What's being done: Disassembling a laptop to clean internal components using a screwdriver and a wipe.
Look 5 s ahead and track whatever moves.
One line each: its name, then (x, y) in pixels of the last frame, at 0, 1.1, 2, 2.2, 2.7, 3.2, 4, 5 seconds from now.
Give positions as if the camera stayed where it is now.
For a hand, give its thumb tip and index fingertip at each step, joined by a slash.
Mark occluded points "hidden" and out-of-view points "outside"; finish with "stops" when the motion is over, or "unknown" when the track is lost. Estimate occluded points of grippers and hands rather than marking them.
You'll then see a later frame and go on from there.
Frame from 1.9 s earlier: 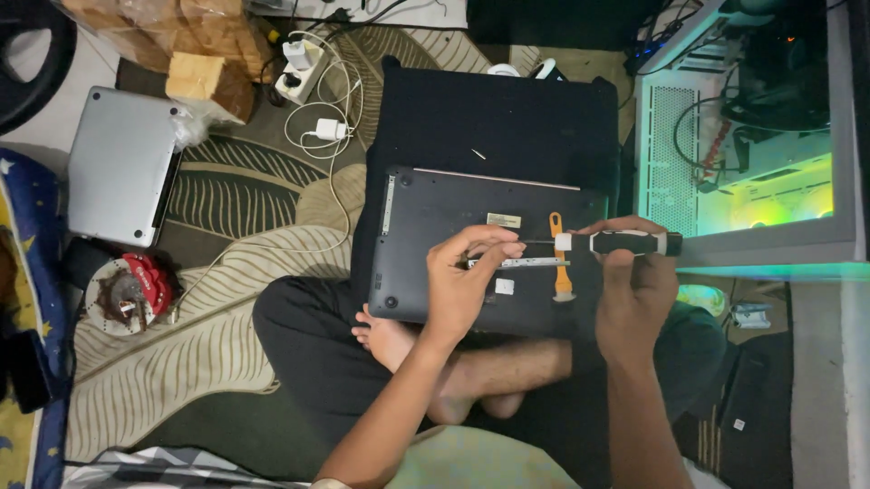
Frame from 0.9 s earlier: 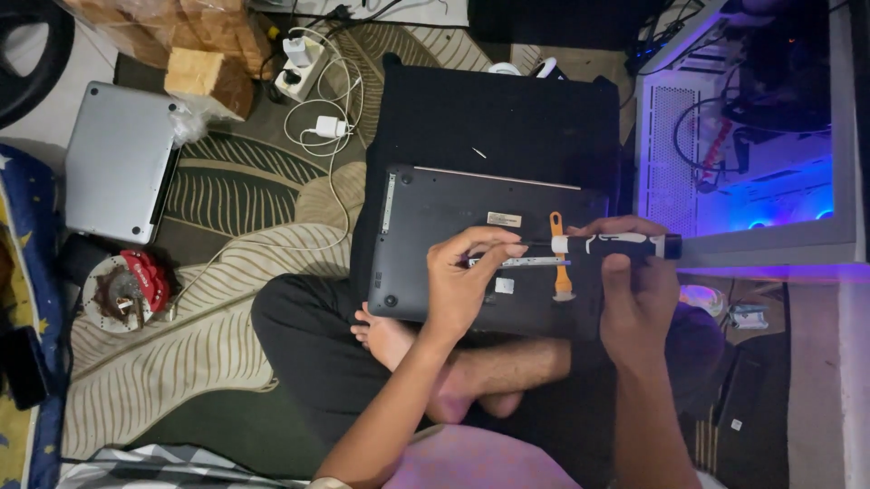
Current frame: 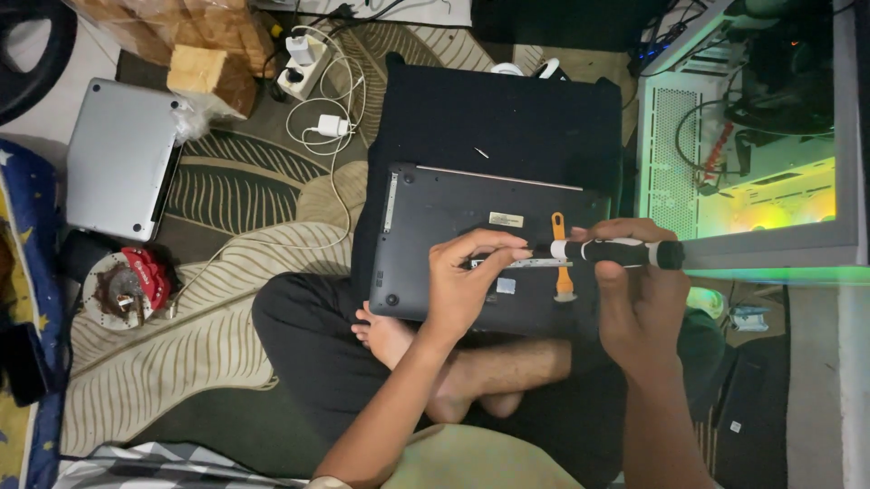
black and white screwdriver: (609, 253) (628, 217) (587, 250) (572, 256) (559, 253) (568, 244) (567, 247) (653, 250)
silver optical drive: (519, 262) (519, 256) (518, 265) (515, 263) (517, 263) (515, 260) (514, 262) (506, 234)
left hand: (523, 248)/(523, 241) (509, 241)/(517, 230) (531, 281)/(527, 258) (529, 273)/(526, 258) (531, 273)/(525, 259) (532, 270)/(524, 256) (530, 272)/(522, 257) (504, 217)/(493, 198)
right hand: (610, 255)/(600, 228) (646, 209)/(686, 180) (572, 266)/(631, 234) (549, 270)/(572, 249) (541, 273)/(574, 229) (564, 269)/(589, 203) (555, 267)/(601, 216) (640, 251)/(650, 231)

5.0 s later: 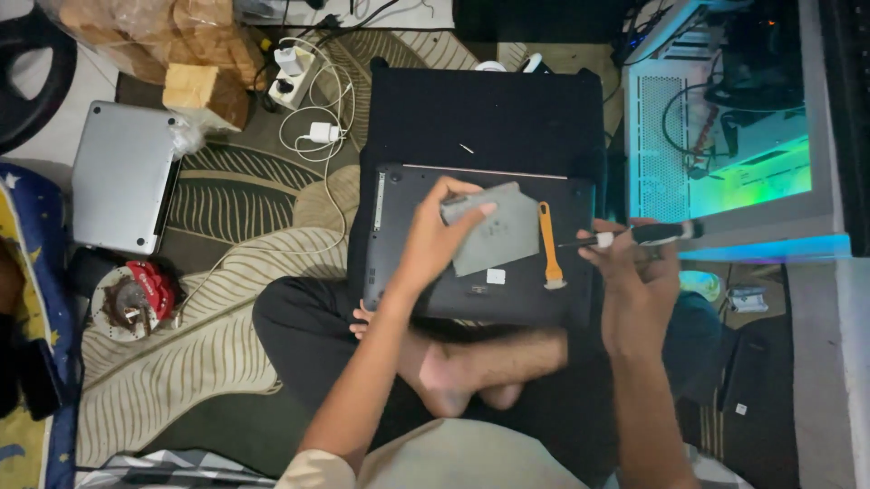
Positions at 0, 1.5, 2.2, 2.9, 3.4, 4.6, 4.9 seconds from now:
black and white screwdriver: (639, 236) (518, 200) (477, 173) (463, 184) (437, 183) stops
silver optical drive: (493, 230) (477, 236) stops
left hand: (490, 212)/(479, 194) (472, 249)/(463, 256) (475, 252)/(464, 258) (467, 246)/(457, 256) (464, 245)/(450, 255) (467, 248)/(456, 256) (467, 252)/(452, 259)
right hand: (624, 238)/(635, 218) (504, 210)/(568, 168) (462, 184)/(503, 138) (454, 197)/(479, 154) (434, 195)/(428, 150) (434, 202)/(427, 150) (430, 204)/(438, 140)

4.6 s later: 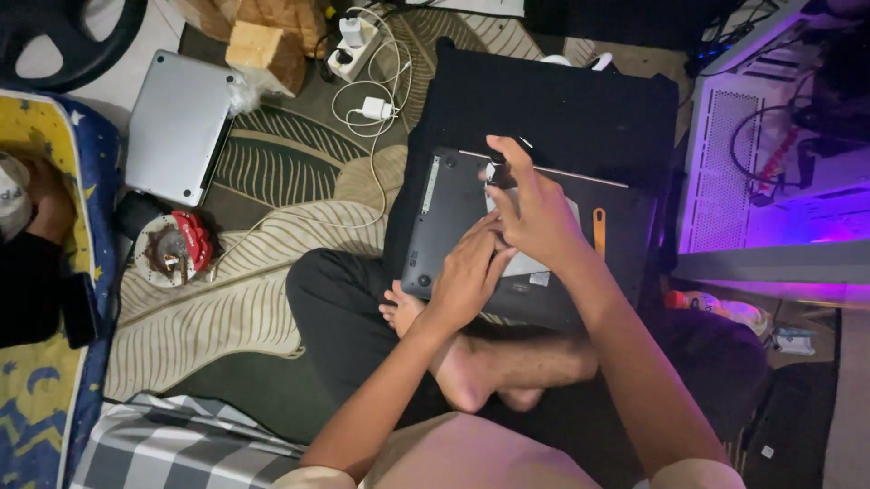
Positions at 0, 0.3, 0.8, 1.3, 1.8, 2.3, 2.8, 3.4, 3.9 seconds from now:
black and white screwdriver: (496, 174) (497, 168) (490, 174) (530, 154) (616, 228) (675, 276) (673, 338) (587, 253) (591, 236)
silver optical drive: (525, 238) (524, 238) (520, 236) (521, 232) (546, 241) (546, 241) (546, 241) (536, 235) (535, 241)
left hand: (519, 245)/(504, 252) (517, 249)/(500, 254) (519, 247)/(500, 255) (518, 253)/(501, 256) (523, 240)/(514, 241) (578, 205)/(565, 209) (585, 153)/(573, 157) (495, 217)/(485, 225) (502, 223)/(486, 228)
right hand: (488, 193)/(492, 138) (483, 194)/(504, 129) (469, 204)/(485, 139) (516, 173)/(560, 110) (593, 237)/(685, 201) (647, 280)/(745, 263) (646, 347)/(719, 323) (577, 252)/(578, 234) (565, 228)/(576, 209)

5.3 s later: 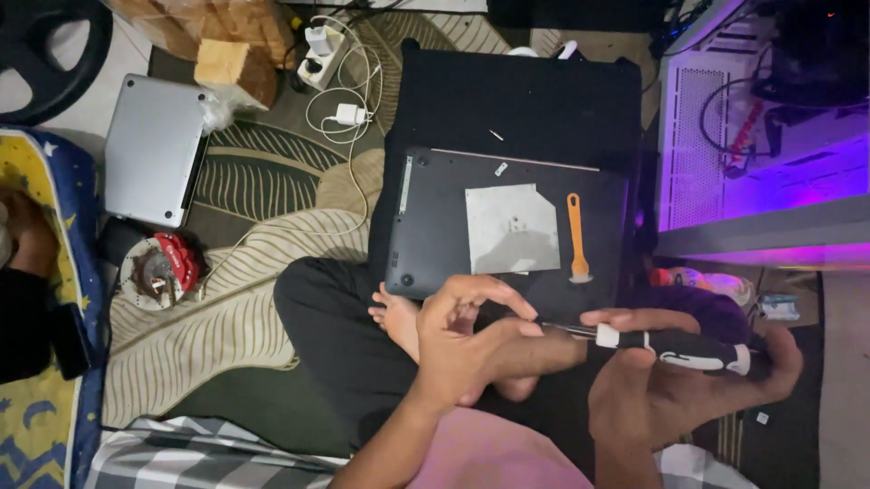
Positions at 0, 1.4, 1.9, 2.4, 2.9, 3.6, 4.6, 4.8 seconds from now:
black and white screwdriver: (663, 349) (655, 359) (590, 274) (518, 170) (502, 169) (499, 170) stops
silver optical drive: (513, 228) (513, 228) (513, 228) (498, 227) stops
left hand: (526, 332)/(502, 294) (522, 330)/(499, 301) (486, 244)/(464, 196) (504, 236)/(468, 196) stops
right hand: (640, 337)/(760, 327) (623, 343)/(736, 351) (570, 283)/(644, 248) (506, 179)/(534, 148) (490, 180)/(531, 135) (490, 185)/(524, 136) (485, 188)/(518, 142) (482, 187)/(521, 139)

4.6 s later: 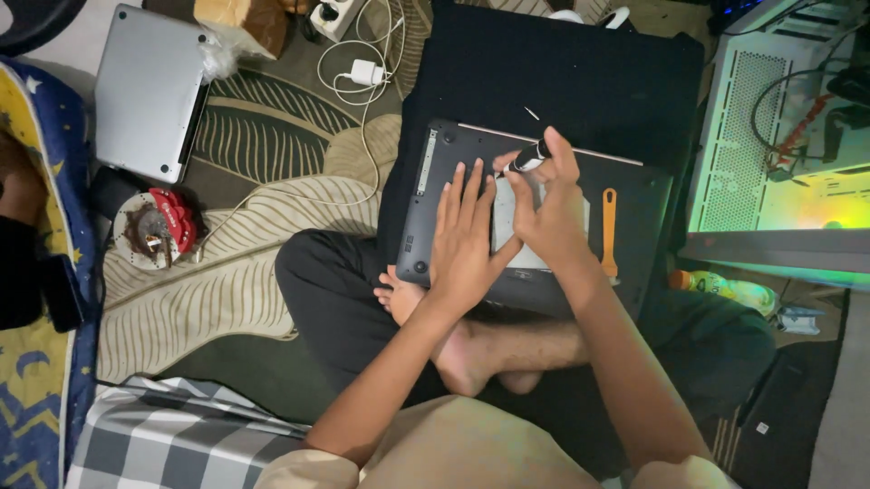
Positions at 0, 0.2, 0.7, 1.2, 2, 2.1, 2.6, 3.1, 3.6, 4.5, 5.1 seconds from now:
black and white screwdriver: (525, 159) (526, 158) (523, 156) (532, 144) (511, 136) (510, 141) (515, 141) (512, 147) (517, 139) (513, 146) (524, 144)
right hand: (513, 174)/(559, 126) (508, 172)/(563, 122) (501, 172)/(552, 126) (505, 161)/(568, 106) (502, 157)/(521, 89) (496, 162)/(519, 98) (497, 162)/(528, 98) (493, 164)/(528, 106) (497, 162)/(529, 99) (489, 171)/(531, 115) (513, 160)/(552, 105)

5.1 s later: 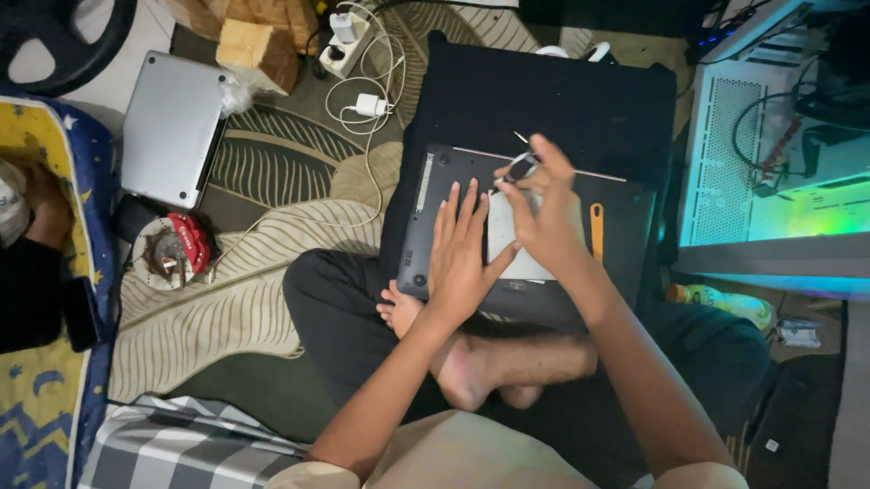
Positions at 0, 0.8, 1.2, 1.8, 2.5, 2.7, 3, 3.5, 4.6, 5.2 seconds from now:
black and white screwdriver: (517, 168) (646, 187) (583, 179) (594, 214) (609, 313) (599, 316) (608, 315) (602, 316) (716, 280) (633, 159)
silver optical drive: (522, 238) (534, 238) (532, 247) (478, 248) (559, 279) (556, 282) (560, 285) (559, 285) (567, 288) (567, 277)
small metal bracket: hidden (524, 174) (524, 174) (543, 219) (572, 284) (563, 285) (574, 286) (567, 287) hidden hidden
left hand: (520, 241)/(487, 198) (529, 246)/(481, 190) (532, 259)/(492, 193) (470, 234)/(461, 228) (561, 289)/(566, 274) (557, 290)/(564, 275) (558, 293)/(566, 280) (559, 294)/(567, 279) (557, 294)/(567, 279) (545, 272)/(563, 252)
right hand: (507, 183)/(540, 133) (635, 180)/(678, 146) (565, 182)/(559, 163) (571, 203)/(575, 200) (587, 305)/(588, 287) (586, 315)/(578, 286) (585, 304)/(589, 278) (580, 306)/(582, 286) (674, 264)/(682, 265) (622, 145)/(617, 149)

